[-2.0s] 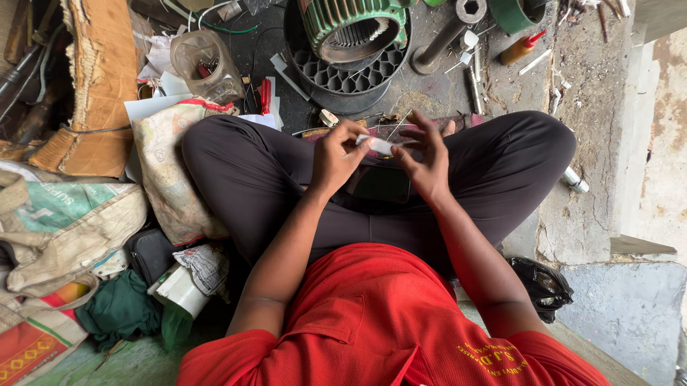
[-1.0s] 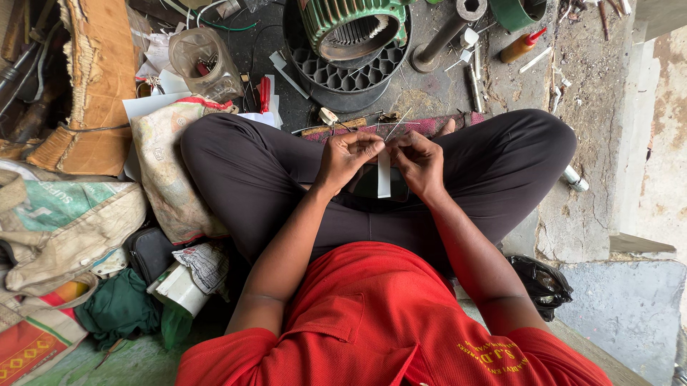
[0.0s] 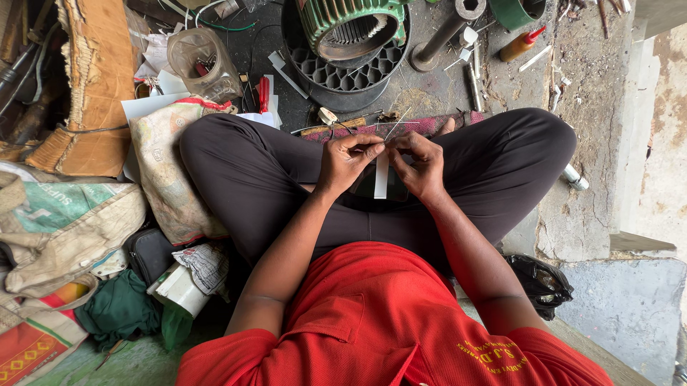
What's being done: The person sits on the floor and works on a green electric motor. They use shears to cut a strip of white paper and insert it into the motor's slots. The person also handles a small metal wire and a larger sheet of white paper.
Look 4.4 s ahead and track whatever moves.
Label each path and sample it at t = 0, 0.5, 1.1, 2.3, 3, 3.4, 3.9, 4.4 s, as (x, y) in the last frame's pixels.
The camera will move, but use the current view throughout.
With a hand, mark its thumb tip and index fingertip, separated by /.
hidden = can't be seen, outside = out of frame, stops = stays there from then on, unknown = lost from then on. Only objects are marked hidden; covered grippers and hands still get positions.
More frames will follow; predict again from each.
white paper strip: (382, 173) (384, 169) (385, 168) (376, 161) (388, 167) (388, 157) (398, 130) (378, 142)
left hand: (381, 148)/(381, 138) (380, 145)/(380, 140) (381, 148)/(381, 142) (366, 139)/(367, 134) (376, 147)/(375, 139) (373, 139)/(373, 133) (372, 141)/(373, 137) (369, 141)/(367, 136)
right hand: (389, 150)/(392, 147) (386, 149)/(390, 141) (389, 146)/(394, 144) (403, 140)/(404, 139) (385, 149)/(391, 144) (398, 137)/(399, 136) (373, 149)/(379, 140) (377, 154)/(375, 132)

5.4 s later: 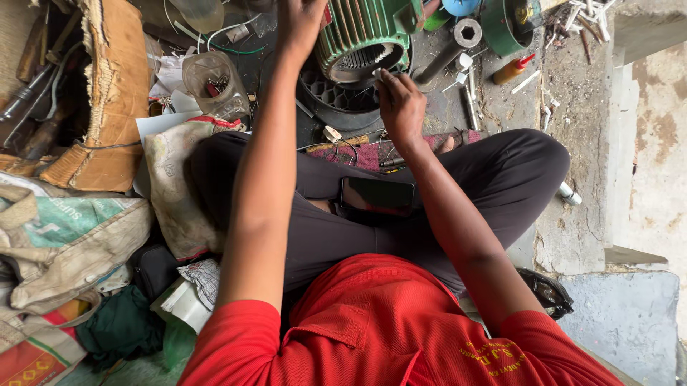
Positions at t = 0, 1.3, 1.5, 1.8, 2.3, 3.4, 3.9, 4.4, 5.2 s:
green electric motor housing: hidden (349, 34) (350, 34) (352, 33) (348, 29) (338, 26) (344, 27) (390, 40) (439, 12)
white paper strip: (378, 74) (400, 37) (404, 31) (405, 31) (407, 31) hidden hidden hidden hidden
right hand: (380, 81)/(383, 69) (400, 37)/(405, 28) (403, 39)/(410, 22) (400, 36)/(406, 25) (410, 37)/(415, 26) (409, 24)/(411, 6) (415, 22)/(417, 12) (452, 47)/(436, 45) (479, 32)/(501, 13)

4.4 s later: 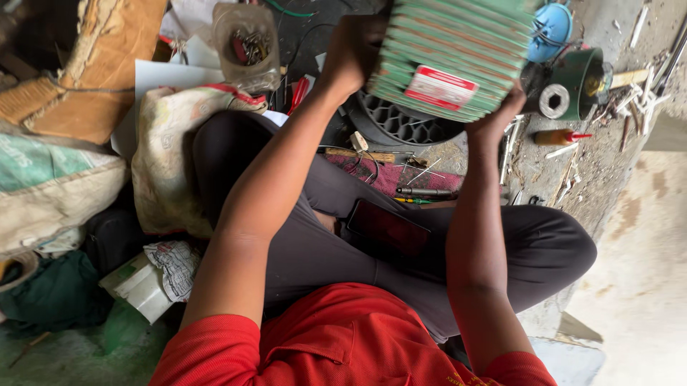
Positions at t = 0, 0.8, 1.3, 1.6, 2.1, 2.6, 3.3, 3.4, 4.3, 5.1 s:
green electric motor housing: (453, 54) (512, 40) (510, 45) (510, 47) (505, 54) (484, 65) (496, 77) (500, 68) (515, 52) (515, 52)
left hand: (398, 52)/(406, 34) (415, 42)/(418, 13) (419, 27)/(418, 11) (418, 29)/(419, 13) (424, 36)/(421, 19) (411, 54)/(416, 33) (415, 59)/(409, 30) (408, 53)/(399, 28) (358, 52)/(352, 43) (419, 111)/(398, 82)
right hand: (513, 82)/(496, 72) (549, 77)/(576, 60) (549, 75)/(575, 58) (549, 76)/(573, 60) (538, 78)/(557, 60) (511, 96)/(534, 80) (512, 79)/(516, 69) (537, 73)/(542, 70) outside (606, 133)/(595, 124)

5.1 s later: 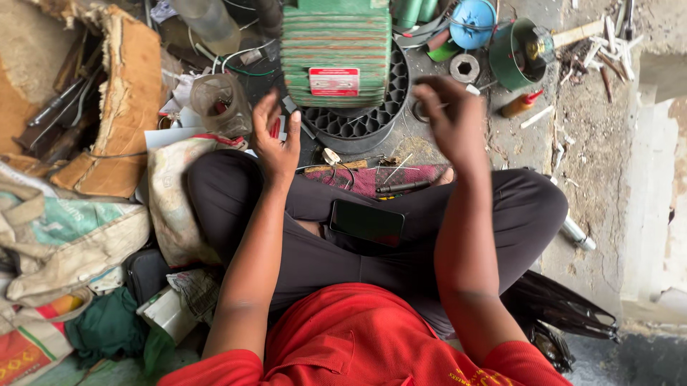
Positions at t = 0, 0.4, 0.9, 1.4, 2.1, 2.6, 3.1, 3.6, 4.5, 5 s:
green electric motor housing: (335, 51) (335, 60) (339, 60) (343, 68) stops
white paper strip: hidden hidden hidden hidden hidden hidden (294, 138) (296, 142) (307, 132) (338, 158)
left hand: (297, 112)/(273, 95) (333, 88)/(279, 42) (313, 56)/(285, 21) (308, 59)/(282, 27) (281, 131)/(284, 129) (282, 132)/(278, 126) (299, 146)/(285, 138) (296, 148)/(283, 138) (299, 121)/(291, 118) (343, 159)/(331, 154)
right hand: (422, 88)/(420, 86) (389, 102)/(385, 86) (416, 100)/(414, 81) (472, 80)/(499, 61) (401, 162)/(394, 157) (388, 172)/(386, 170) (383, 167)/(378, 162) (382, 170)/(378, 162) (361, 170)/(362, 153) (347, 170)/(350, 152)

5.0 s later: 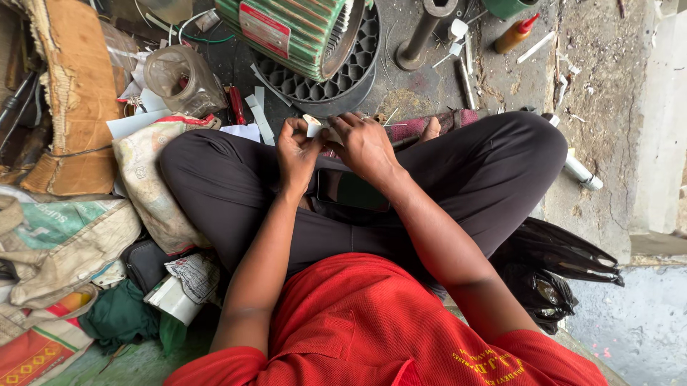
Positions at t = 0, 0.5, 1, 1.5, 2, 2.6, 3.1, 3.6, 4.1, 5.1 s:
white paper strip: (318, 131) (328, 121) (326, 117) (330, 117) (295, 115) (327, 113) (324, 142) (329, 168) (550, 242) (434, 165)
large white paper sheet: (131, 124) (131, 124) (131, 124) (131, 124) (131, 124) (131, 124) (141, 121) (68, 108) (580, 110) (507, 128)
left hand: (324, 131)/(310, 127) (317, 127)/(310, 114) (323, 123)/(321, 112) (323, 120)/(320, 106) (268, 113)/(257, 105) (230, 132)/(216, 129) (107, 124)/(110, 125) (0, 170)/outside (468, 233)/(481, 222) (406, 149)/(427, 151)
right hand: (330, 144)/(330, 123) (334, 135)/(332, 113) (332, 129)/(331, 110) (329, 131)/(328, 105) (332, 122)/(331, 120) (353, 106)/(356, 102) (339, 126)/(341, 122) (351, 150)/(355, 138) (577, 258)/(593, 254) (466, 177)/(466, 185)

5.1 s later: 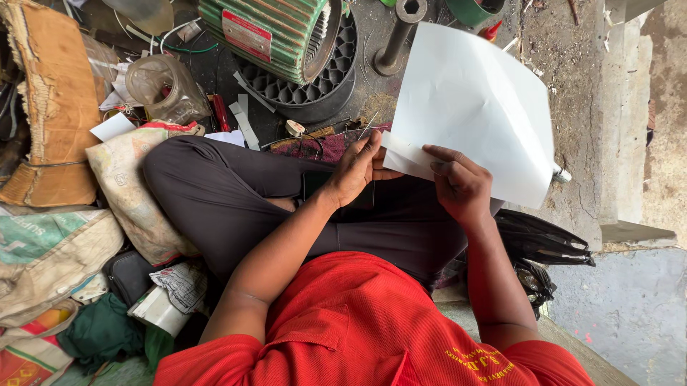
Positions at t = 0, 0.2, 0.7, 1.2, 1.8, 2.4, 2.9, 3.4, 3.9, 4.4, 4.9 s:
white paper strip: (408, 152) (412, 157) (421, 154) (418, 155) (422, 155) (419, 154) (418, 154) (416, 157) (386, 136) (258, 76) (251, 65)
large white paper sheet: (474, 113) (471, 110) (467, 101) (465, 117) (469, 130) (467, 133) (465, 131) (469, 130) (423, 105) (266, 29) (263, 1)
left hand: (380, 138)/(401, 140) (398, 154)/(404, 143) (399, 150)/(397, 135) (397, 149)/(393, 126) (396, 151)/(398, 138) (396, 149)/(398, 137) (394, 150)/(396, 139) (391, 152)/(393, 145) (342, 133)/(344, 130) (219, 81)/(220, 80) (216, 74)/(220, 70)
right hand: (438, 162)/(439, 169) (442, 163)/(441, 170) (430, 189)/(426, 181) (431, 155)/(422, 151) (442, 154)/(438, 150) (454, 156)/(450, 151) (452, 158)/(449, 153) (451, 160)/(446, 156) (548, 148)/(527, 153) (468, 169)/(470, 171) (483, 169)/(492, 163)

